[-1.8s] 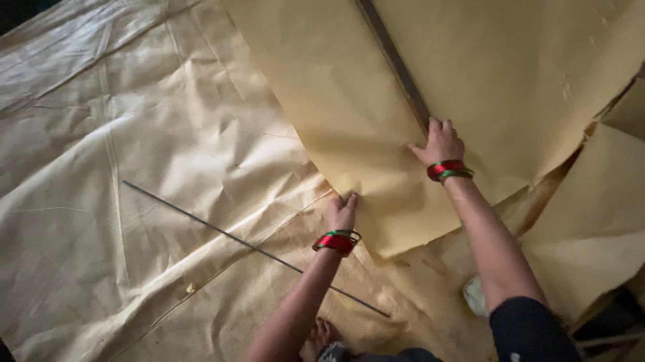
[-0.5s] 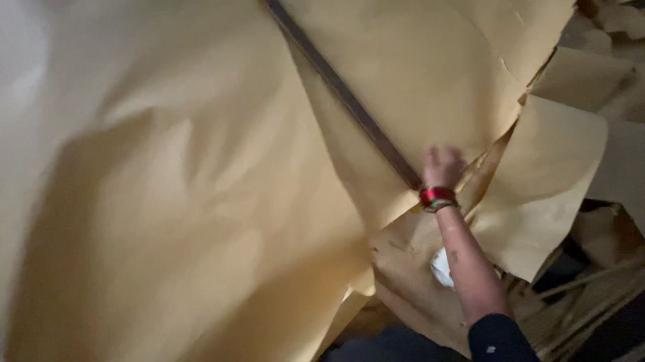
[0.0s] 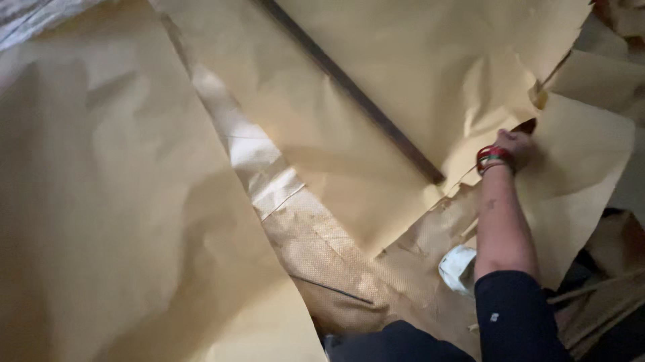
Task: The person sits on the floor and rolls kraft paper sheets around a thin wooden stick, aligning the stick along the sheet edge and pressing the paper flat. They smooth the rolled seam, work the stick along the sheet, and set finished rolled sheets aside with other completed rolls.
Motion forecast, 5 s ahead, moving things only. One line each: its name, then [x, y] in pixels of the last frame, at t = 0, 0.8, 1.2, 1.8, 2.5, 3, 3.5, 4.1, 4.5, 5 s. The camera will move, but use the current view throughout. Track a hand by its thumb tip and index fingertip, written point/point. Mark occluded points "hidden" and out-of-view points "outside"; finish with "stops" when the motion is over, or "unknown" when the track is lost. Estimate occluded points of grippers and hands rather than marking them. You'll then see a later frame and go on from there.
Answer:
large kraft paper sheet: hidden [170, 265] [179, 259] [140, 304] [146, 319] [134, 230] [125, 161] [144, 154] [192, 204] [185, 200]
thin metal rod: [297, 279] [297, 279] [303, 259] [148, 190] [181, 260] [222, 259] [183, 268] [197, 241] [261, 290] [259, 285]
right hand: [503, 127]/[507, 133] [337, 249]/[339, 237] [335, 234]/[340, 228] [292, 165]/[293, 163] [265, 215]/[260, 209] [325, 225]/[323, 220] [247, 256]/[244, 218] [268, 202]/[257, 192] [323, 238]/[315, 223] [305, 233]/[299, 211]

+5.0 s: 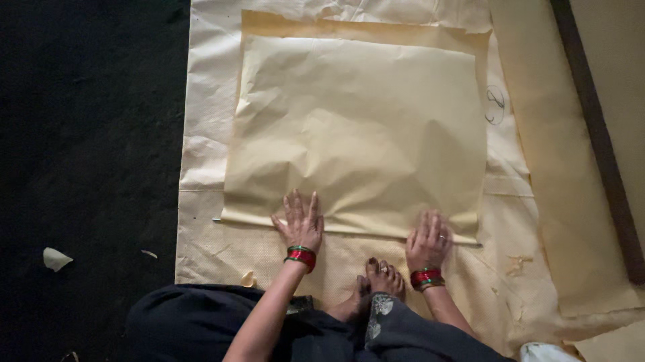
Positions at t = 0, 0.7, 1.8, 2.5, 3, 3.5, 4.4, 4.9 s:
large kraft paper sheet: [356, 131] [361, 136] [349, 157] [358, 156] [360, 170] [357, 171] [364, 171] [359, 174]
thin metal rod: [348, 232] [351, 230] [338, 234] [349, 232] [349, 239] [345, 236] [352, 225] [357, 223]
left hand: [322, 214]/[316, 191] [264, 220]/[259, 218] [325, 234]/[317, 227] [266, 225]/[261, 222] [290, 228]/[287, 228] [270, 230]/[264, 226] [292, 222]/[268, 206] [305, 207]/[293, 195]
right hand: [409, 228]/[419, 209] [411, 238]/[426, 234] [357, 231]/[357, 231] [437, 241]/[439, 242] [353, 241]/[349, 234] [417, 245]/[424, 240] [405, 242]/[427, 224] [394, 220]/[432, 207]

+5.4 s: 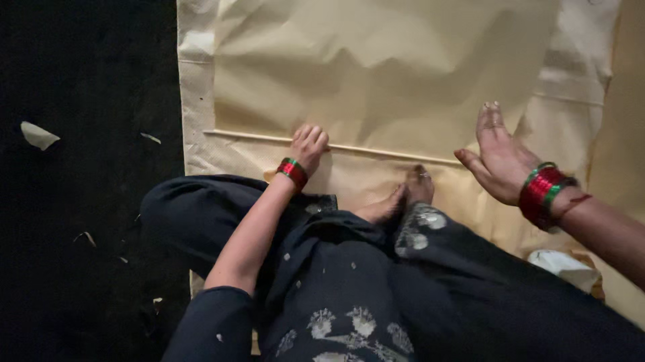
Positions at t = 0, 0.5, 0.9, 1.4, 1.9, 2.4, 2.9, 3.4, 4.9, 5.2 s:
large kraft paper sheet: [373, 65] [357, 78] [359, 71] [367, 60] [387, 40] [382, 72] [387, 83] [377, 59] [373, 132] [370, 130]
thin metal rod: [358, 150] [340, 157] [345, 146] [346, 147] [367, 115] [366, 141] [369, 153] [372, 113] [368, 156] [365, 157]
torn kraft paper scraps: hidden hidden hidden hidden hidden hidden hidden hidden [297, 93] [343, 77]
left hand: [331, 144]/[329, 135] [322, 160]/[316, 153] [330, 151]/[326, 142] [341, 143]/[338, 135] [351, 110]/[351, 103] [343, 141]/[342, 133] [346, 143]/[346, 140] [359, 114]/[353, 106] [293, 81]/[299, 79] [339, 78]/[351, 59]
right hand: [453, 149]/[483, 105] [396, 131]/[430, 111] [402, 107]/[441, 88] [384, 127]/[419, 109] [407, 66]/[444, 50] [380, 103]/[414, 83] [373, 135]/[402, 114] [390, 68]/[424, 42] [361, 127]/[390, 106] [355, 129]/[384, 109]

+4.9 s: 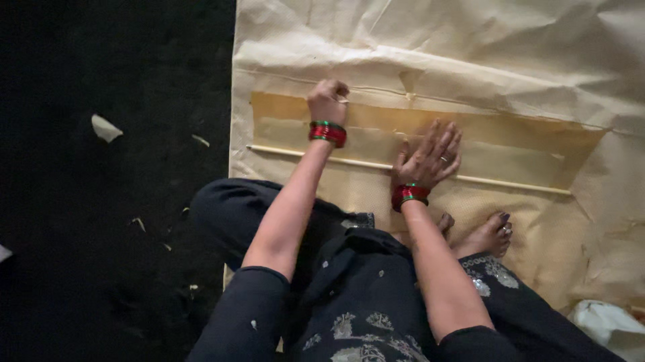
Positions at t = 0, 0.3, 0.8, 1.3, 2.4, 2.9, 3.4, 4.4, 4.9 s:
large kraft paper sheet: [418, 146] [415, 144] [402, 144] [392, 148] [407, 146] [416, 142] [395, 140] [408, 124] [405, 138]
thin metal rod: [409, 170] [406, 171] [391, 172] [384, 175] [398, 175] [414, 167] [388, 167] [406, 132] [405, 138]
torn kraft paper scraps: [343, 99] [394, 86] [483, 101] [526, 126] [144, 60] [60, 136] stops
left hand: [340, 86]/[347, 84] [389, 86]/[404, 67] [486, 90]/[501, 83] [526, 126]/[530, 113] [136, 52]/[106, 53] [127, 170]/[96, 153] [376, 168]/[378, 161] [404, 130]/[403, 117] [423, 104]/[418, 66]
right hand: [406, 139]/[440, 120] [399, 141]/[434, 123] [385, 154]/[413, 132] [359, 157]/[384, 132] [375, 146]/[409, 123] [400, 136]/[435, 115] [400, 138]/[431, 117] [422, 101]/[463, 77] [421, 120]/[458, 101]

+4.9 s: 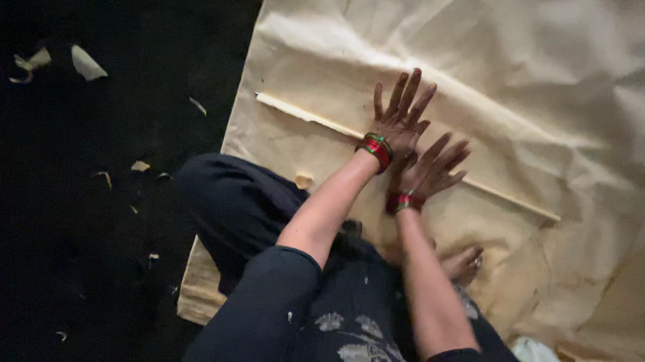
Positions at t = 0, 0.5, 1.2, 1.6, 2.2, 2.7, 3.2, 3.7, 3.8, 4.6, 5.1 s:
large kraft paper sheet: [403, 154] [424, 128] [428, 74] [371, 138] [375, 106] [375, 97] [373, 147] [416, 125] [418, 147] [444, 125] [462, 76]
thin metal rod: [403, 154] [424, 128] [428, 74] [371, 138] [374, 108] [375, 97] [373, 147] [416, 125] [418, 147] [444, 125] [462, 76]
left hand: [429, 125]/[436, 89] [423, 68]/[417, 26] [416, 63]/[419, 47] [336, 132]/[325, 121] [337, 103]/[326, 91] [339, 91]/[330, 69] [362, 142]/[355, 127] [384, 109]/[380, 92] [391, 134]/[388, 116] [392, 65]/[387, 19] outside
right hand: [421, 140]/[461, 131] [443, 88]/[488, 78] [473, 33]/[526, 10] [479, 149]/[522, 145] [486, 111]/[531, 97] [496, 84]/[550, 65] [428, 146]/[467, 135] [452, 86]/[496, 62] [437, 124]/[476, 107] [419, 79]/[463, 58] [435, 19]/[488, 3]

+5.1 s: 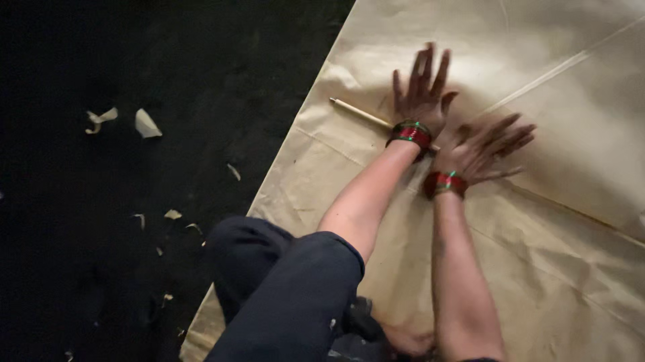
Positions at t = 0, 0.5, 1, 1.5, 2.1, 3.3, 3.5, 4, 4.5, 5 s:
large kraft paper sheet: [489, 173] [511, 154] [423, 229] [427, 225] [430, 219] [408, 240] [399, 233] [386, 223] [386, 226] [422, 245]
thin metal rod: [489, 173] [511, 154] [423, 229] [424, 225] [427, 219] [406, 242] [395, 235] [381, 225] [382, 227] [419, 247]
left hand: [462, 90]/[451, 41] [453, 122]/[457, 107] [378, 209]/[378, 198] [380, 200]/[381, 197] [395, 196]/[392, 193] [394, 232]/[398, 221] [379, 230]/[383, 228] [360, 217]/[369, 208] [361, 227]/[373, 214] [364, 206]/[362, 186]
right hand: [467, 116]/[520, 110] [518, 76]/[577, 78] [492, 225]/[536, 234] [500, 206]/[556, 217] [460, 244]/[459, 236] [514, 288]/[529, 275] outside outside outside outside

